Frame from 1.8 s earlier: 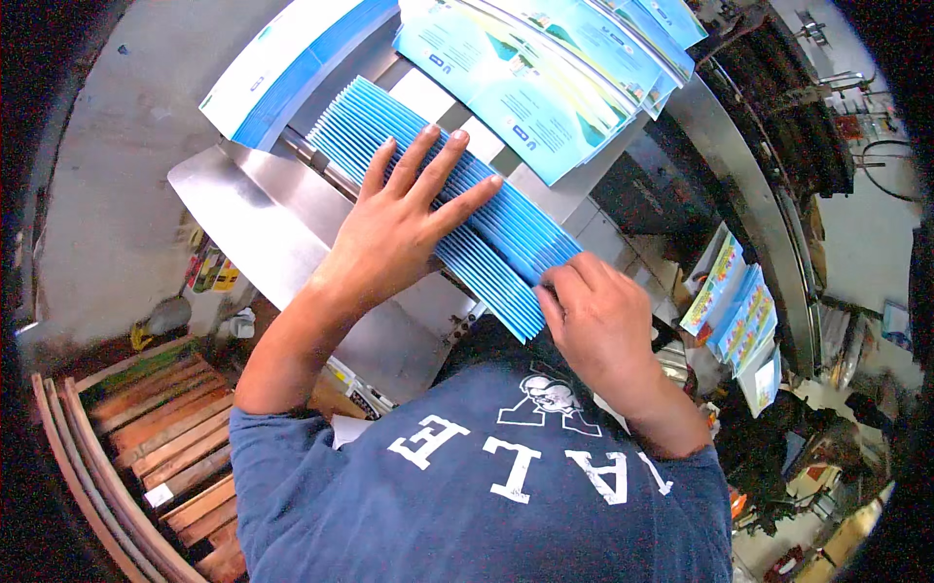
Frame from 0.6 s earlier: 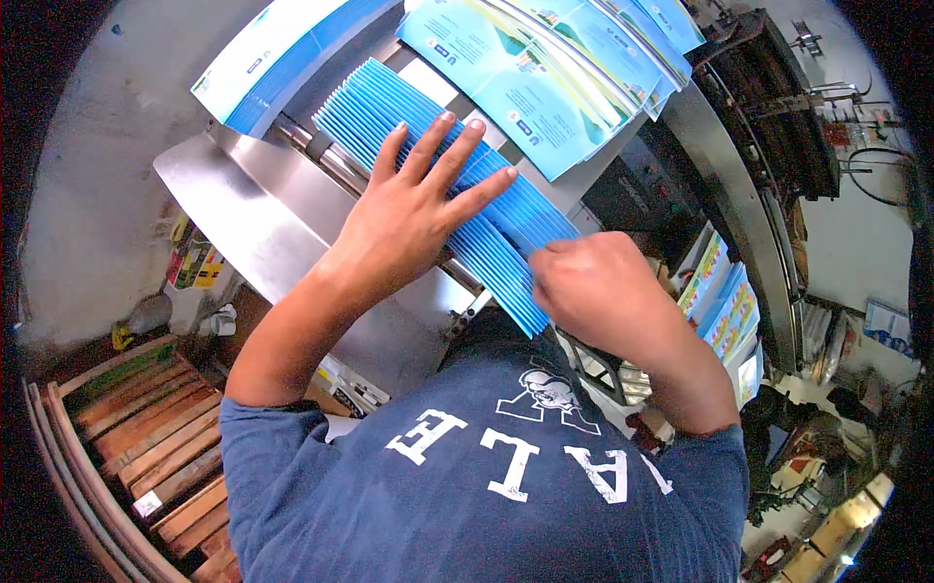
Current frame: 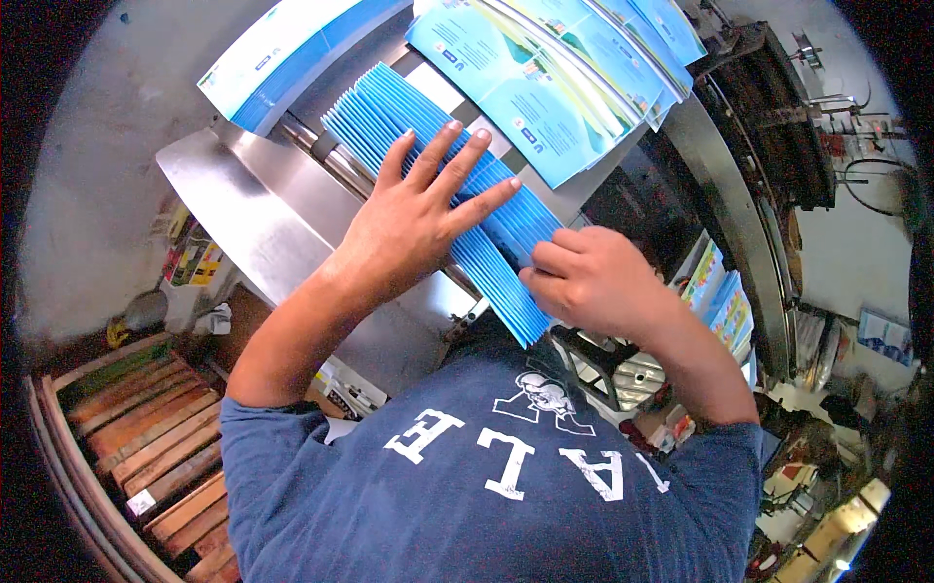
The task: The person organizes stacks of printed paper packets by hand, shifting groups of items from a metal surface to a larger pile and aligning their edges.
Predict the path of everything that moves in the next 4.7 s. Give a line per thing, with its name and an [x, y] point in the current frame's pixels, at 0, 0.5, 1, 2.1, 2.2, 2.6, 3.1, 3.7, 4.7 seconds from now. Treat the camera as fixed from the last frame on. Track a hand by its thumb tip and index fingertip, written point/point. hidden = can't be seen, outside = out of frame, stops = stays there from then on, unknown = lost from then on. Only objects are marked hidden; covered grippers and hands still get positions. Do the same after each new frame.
thick stack of blue booklets: [448, 197] [448, 198] [458, 202] [455, 209] [459, 210] [429, 205] [408, 200] [387, 192] [410, 218]
thin bunch of blue booklets: hidden hidden hidden hidden hidden [544, 279] [755, 366] [744, 381] [744, 381]
left hand: [449, 229]/[514, 185] [443, 223]/[507, 185] [440, 227]/[508, 182] [427, 237]/[492, 179] [425, 238]/[494, 178] [407, 227]/[440, 141] [373, 197]/[395, 146] [359, 184]/[379, 136] [358, 205]/[388, 171]
right hand: [547, 298]/[540, 285] [538, 292]/[536, 284] [517, 326]/[518, 312] [543, 306]/[548, 297] [547, 309]/[549, 300] [681, 345]/[677, 338] [769, 400]/[771, 400] [712, 364]/[719, 355] [680, 352]/[697, 345]

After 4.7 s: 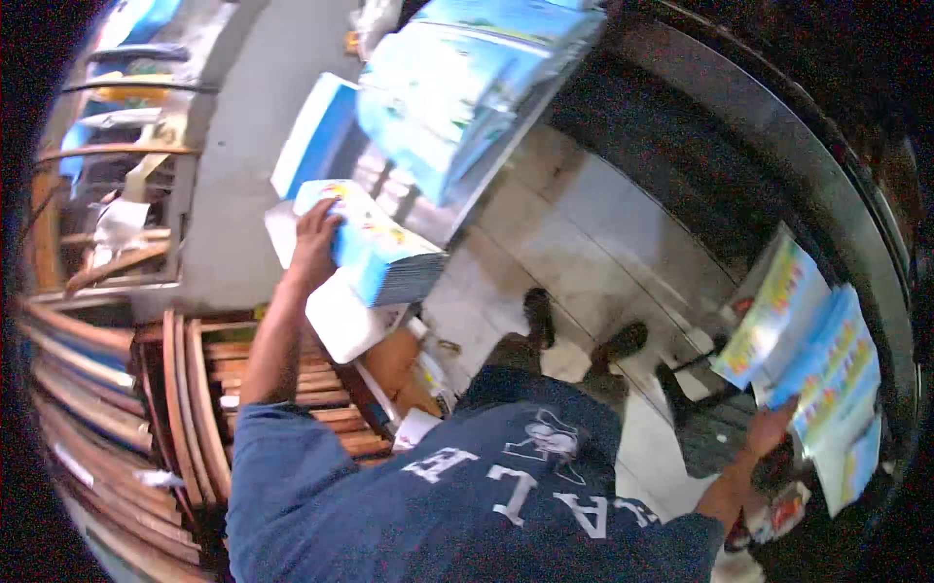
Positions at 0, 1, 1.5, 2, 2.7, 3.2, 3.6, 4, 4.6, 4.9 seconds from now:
thick stack of blue booklets: [372, 245] [358, 264] [356, 277] [348, 262] [361, 247] [380, 240] [388, 210] [396, 204] [377, 225] [384, 229]
bundle of blue illustrated booklets: [822, 354] [783, 281] [346, 236] [345, 224] hidden hidden hidden hidden hidden hidden
left hand: [333, 241]/[339, 218] [341, 258]/[347, 247] [344, 269]/[354, 253] [339, 263]/[350, 235] [350, 261]/[355, 221] [318, 242]/[319, 195] [331, 221]/[342, 153] [334, 208]/[360, 152] [324, 253]/[326, 195] [333, 254]/[333, 209]
right hand: [772, 402]/[795, 395] [758, 460]/[779, 454] [431, 316]/[412, 257] [421, 322]/[404, 251] [412, 316]/[438, 255] [453, 289]/[480, 240] [425, 277]/[468, 216] [432, 271]/[470, 212] [414, 292]/[460, 216] [424, 290]/[471, 221]

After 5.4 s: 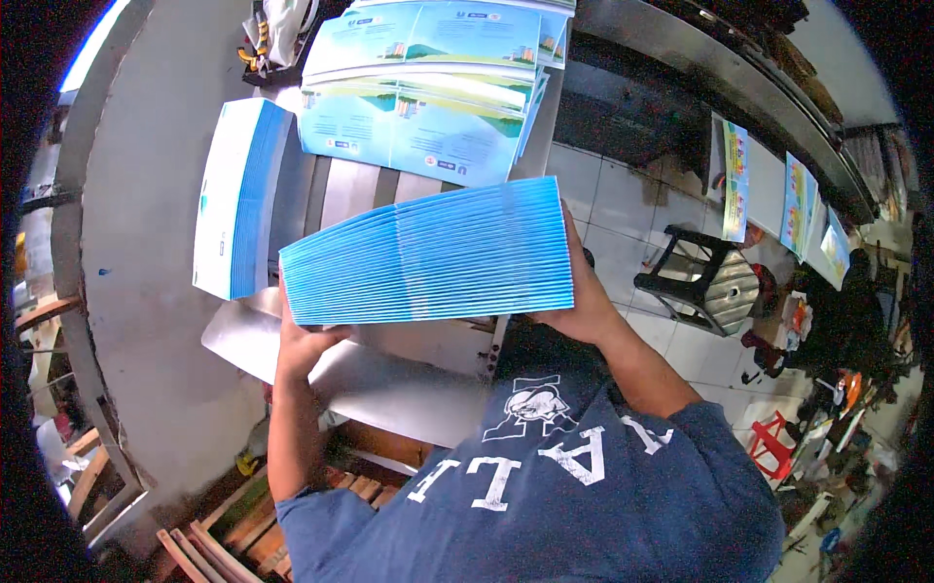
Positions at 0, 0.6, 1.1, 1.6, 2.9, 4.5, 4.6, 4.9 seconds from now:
thick stack of blue booklets: [423, 258] [423, 250] [423, 254] [417, 246] [258, 209] [229, 182] [238, 182] [231, 189]
left hand: [349, 326]/[294, 259] [355, 322]/[319, 275] [352, 316]/[317, 276] [349, 308]/[316, 267] [205, 296]/[222, 285] [218, 246]/[215, 272] [217, 246]/[215, 275] [208, 255]/[215, 274]
right hand: [520, 309]/[561, 202] [544, 351]/[544, 317] [549, 354]/[554, 307] [544, 274]/[547, 163] [309, 74]/[331, 73] [245, 137]/[234, 96] [251, 99]/[247, 54] [212, 63]/[240, 41]

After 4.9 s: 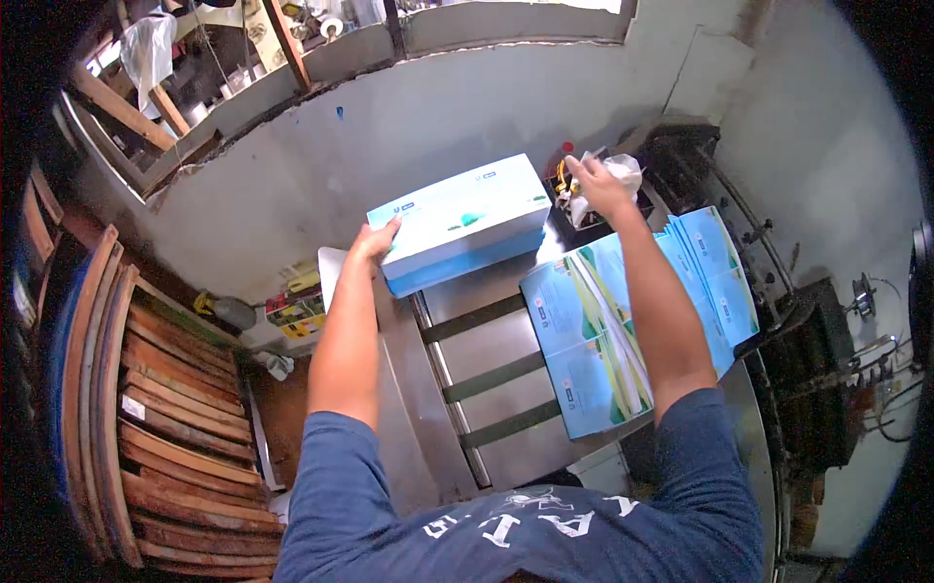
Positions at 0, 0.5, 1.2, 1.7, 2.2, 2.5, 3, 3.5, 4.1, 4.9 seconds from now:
small batch of blue and green booklets: hidden hidden hidden hidden hidden hidden hidden hidden [573, 348] [547, 353]
left hand: [401, 218]/[380, 225] [490, 155]/[458, 180] [467, 152]/[443, 175] [459, 193]/[440, 200] [455, 208]/[439, 206] [455, 199]/[441, 206] [463, 197]/[438, 220] [453, 182]/[434, 201] [535, 353]/[530, 321] [526, 355]/[512, 346]
right hand: [567, 160]/[584, 161] [475, 224]/[471, 239] [450, 212]/[439, 224] [453, 224]/[443, 232] [443, 232]/[474, 257] [429, 210]/[444, 232] [441, 206]/[436, 221] [453, 215]/[438, 231] [652, 339]/[685, 311] [714, 338]/[707, 321]

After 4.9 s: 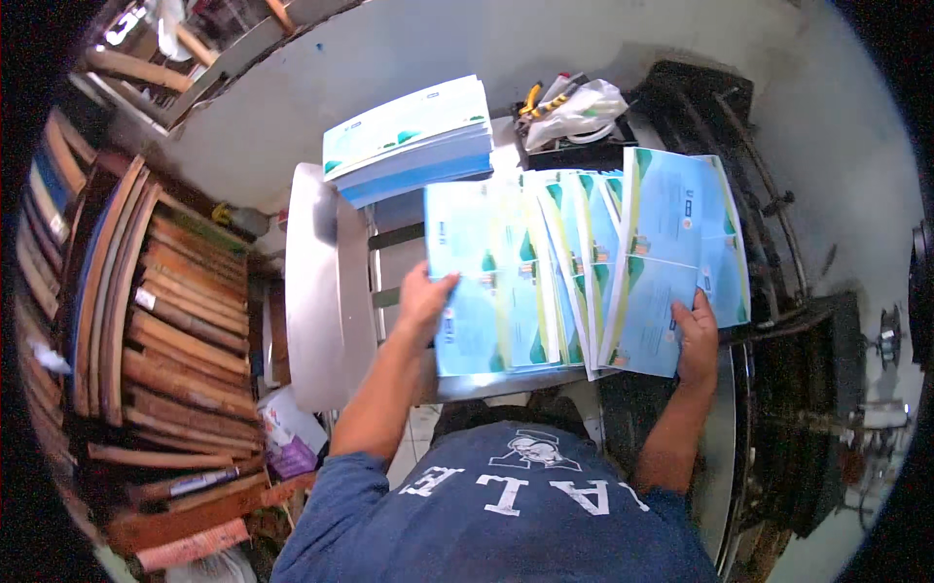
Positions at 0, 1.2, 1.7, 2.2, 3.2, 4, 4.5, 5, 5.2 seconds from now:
small batch of blue and green booklets: [474, 277] [405, 323] [377, 301] [312, 295] [413, 312] [396, 292] [410, 308] [372, 302] [372, 302]
left hand: [457, 276]/[449, 266] [378, 317]/[374, 309] [350, 309]/[360, 300] [283, 311]/[294, 294] [396, 299]/[381, 293] [460, 263]/[468, 266] [407, 304]/[373, 283] [493, 259]/[485, 256] [423, 253]/[421, 246]
right hand: [675, 303]/[674, 280] [399, 311]/[389, 264] [454, 311]/[485, 266] [355, 291]/[357, 270] [478, 355]/[477, 293] [488, 363]/[500, 324] [500, 369]/[508, 333] [541, 299]/[562, 266] [544, 303]/[563, 269]

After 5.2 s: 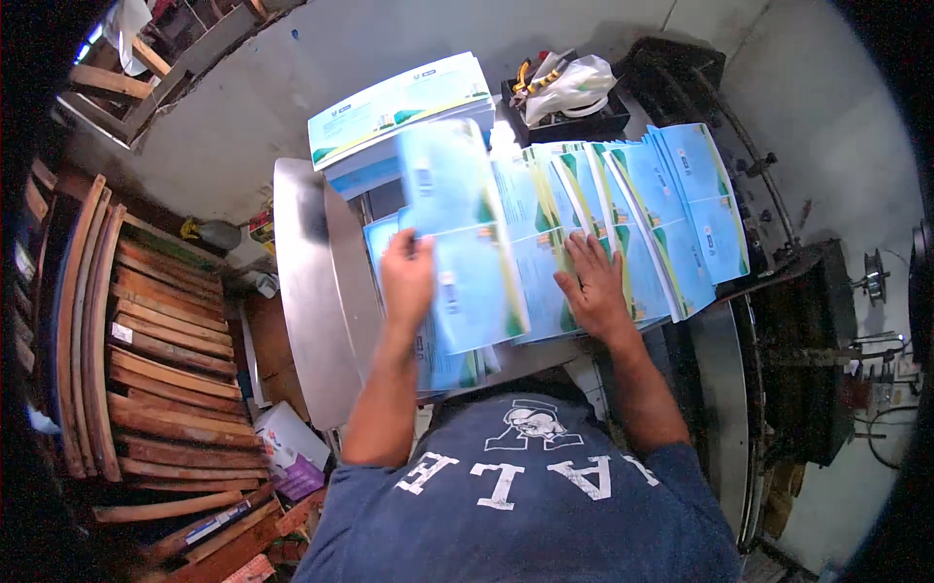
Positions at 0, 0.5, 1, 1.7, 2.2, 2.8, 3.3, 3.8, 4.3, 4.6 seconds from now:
small batch of blue and green booklets: [409, 299] [409, 299] [409, 299] [409, 299] [409, 302] [378, 282] [350, 276] [389, 279] [390, 315] [405, 332]
left hand: [428, 239]/[423, 233] [515, 260]/[497, 252] [519, 246]/[517, 254] [346, 295]/[358, 277] [388, 283]/[376, 294] [389, 283]/[387, 276] [409, 320]/[386, 294] [414, 320]/[391, 300] [383, 343]/[386, 328] [404, 376]/[403, 357]
right hand: [558, 276]/[570, 241] [552, 281]/[563, 241] [560, 276]/[575, 235] [563, 223]/[550, 228] [426, 294]/[453, 248] [418, 272]/[433, 240] [426, 302]/[411, 248] [442, 310]/[433, 289] [490, 310]/[461, 232] [490, 293]/[471, 260]

